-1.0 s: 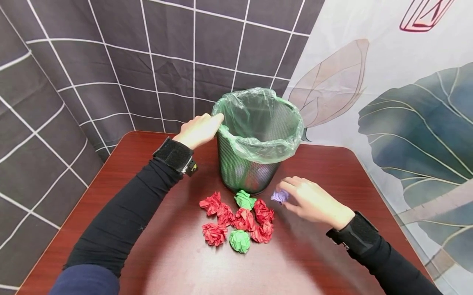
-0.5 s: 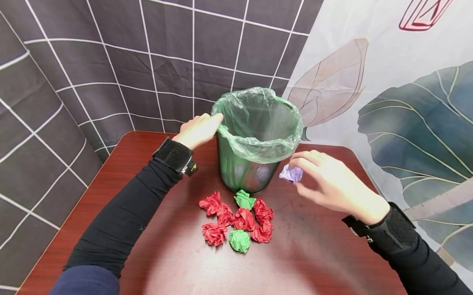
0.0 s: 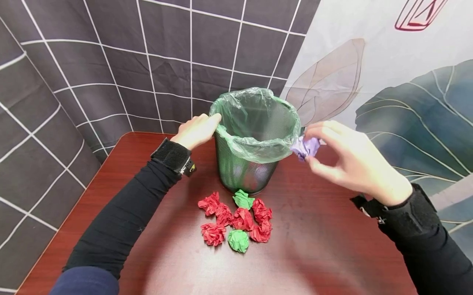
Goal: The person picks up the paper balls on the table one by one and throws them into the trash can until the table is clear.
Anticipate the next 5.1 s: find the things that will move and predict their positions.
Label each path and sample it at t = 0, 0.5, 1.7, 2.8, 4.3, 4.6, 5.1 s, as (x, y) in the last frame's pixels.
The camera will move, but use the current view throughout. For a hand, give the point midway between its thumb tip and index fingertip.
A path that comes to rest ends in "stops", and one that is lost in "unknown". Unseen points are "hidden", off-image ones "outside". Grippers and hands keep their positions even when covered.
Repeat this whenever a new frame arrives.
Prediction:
purple paper ball: (305, 147) (288, 111) hidden hidden hidden hidden hidden
red paper ball: (261, 211) (261, 211) (261, 211) (262, 210) (270, 196) (273, 177) (279, 127)
right hand: (312, 149) (293, 112) (293, 151) (267, 215) (272, 197) (274, 179) (281, 128)

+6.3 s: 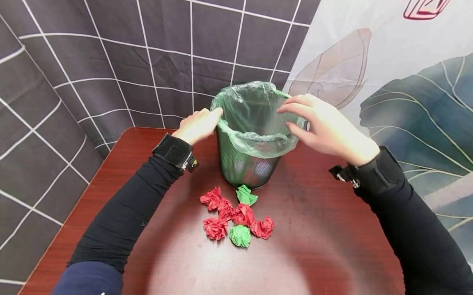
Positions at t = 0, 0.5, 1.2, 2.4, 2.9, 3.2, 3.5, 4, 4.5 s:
red paper ball: (262, 228) (262, 228) (261, 229) (268, 213) (277, 167) (285, 133) (287, 107) (274, 111) hidden
right hand: (288, 118) (275, 191) (263, 232) (269, 217) (278, 169) (285, 136) (286, 110) (275, 109) (284, 118)

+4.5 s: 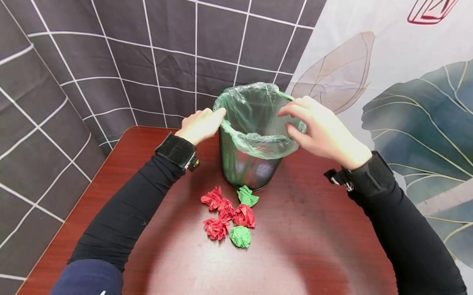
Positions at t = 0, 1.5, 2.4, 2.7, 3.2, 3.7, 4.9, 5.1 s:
green paper ball: (247, 196) (251, 201) (263, 186) (269, 168) (277, 121) (282, 104) hidden hidden
right hand: (288, 120) (254, 205) (264, 188) (269, 169) (277, 120) (279, 102) (262, 184) (253, 202)

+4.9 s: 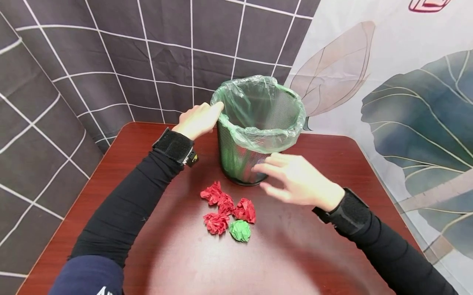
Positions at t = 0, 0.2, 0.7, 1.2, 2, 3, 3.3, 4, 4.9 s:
red paper ball: (245, 211) (245, 211) (245, 210) (247, 214) (256, 198) (283, 104) (277, 101) hidden hidden
right hand: (261, 179) (252, 197) (246, 218) (244, 218) (255, 201) (277, 106) (272, 102) (276, 112) (259, 187)

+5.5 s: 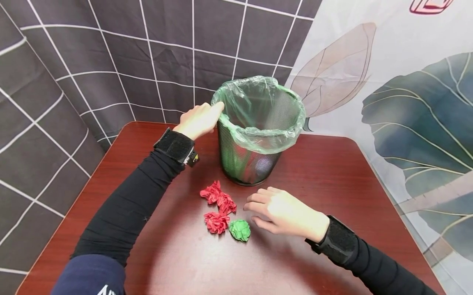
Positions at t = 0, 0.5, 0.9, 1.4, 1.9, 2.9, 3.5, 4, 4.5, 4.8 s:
green paper ball: (239, 230) (240, 232) (241, 233) (244, 220) (244, 184) (274, 101) hidden hidden hidden hidden
right hand: (252, 216) (239, 238) (240, 237) (243, 223) (245, 185) (274, 101) (267, 113) (260, 147) (237, 189) (230, 202)

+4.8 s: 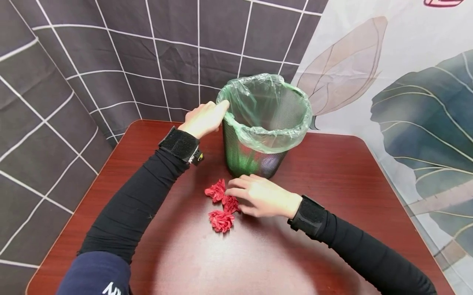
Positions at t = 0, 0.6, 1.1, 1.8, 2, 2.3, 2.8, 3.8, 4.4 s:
red paper ball: (231, 203) (232, 207) (237, 207) (250, 188) (254, 179) (262, 156) (275, 106) hidden hidden
right hand: (235, 201) (232, 211) (237, 211) (245, 189) (248, 181) (253, 156) (268, 107) (280, 105) (310, 112)

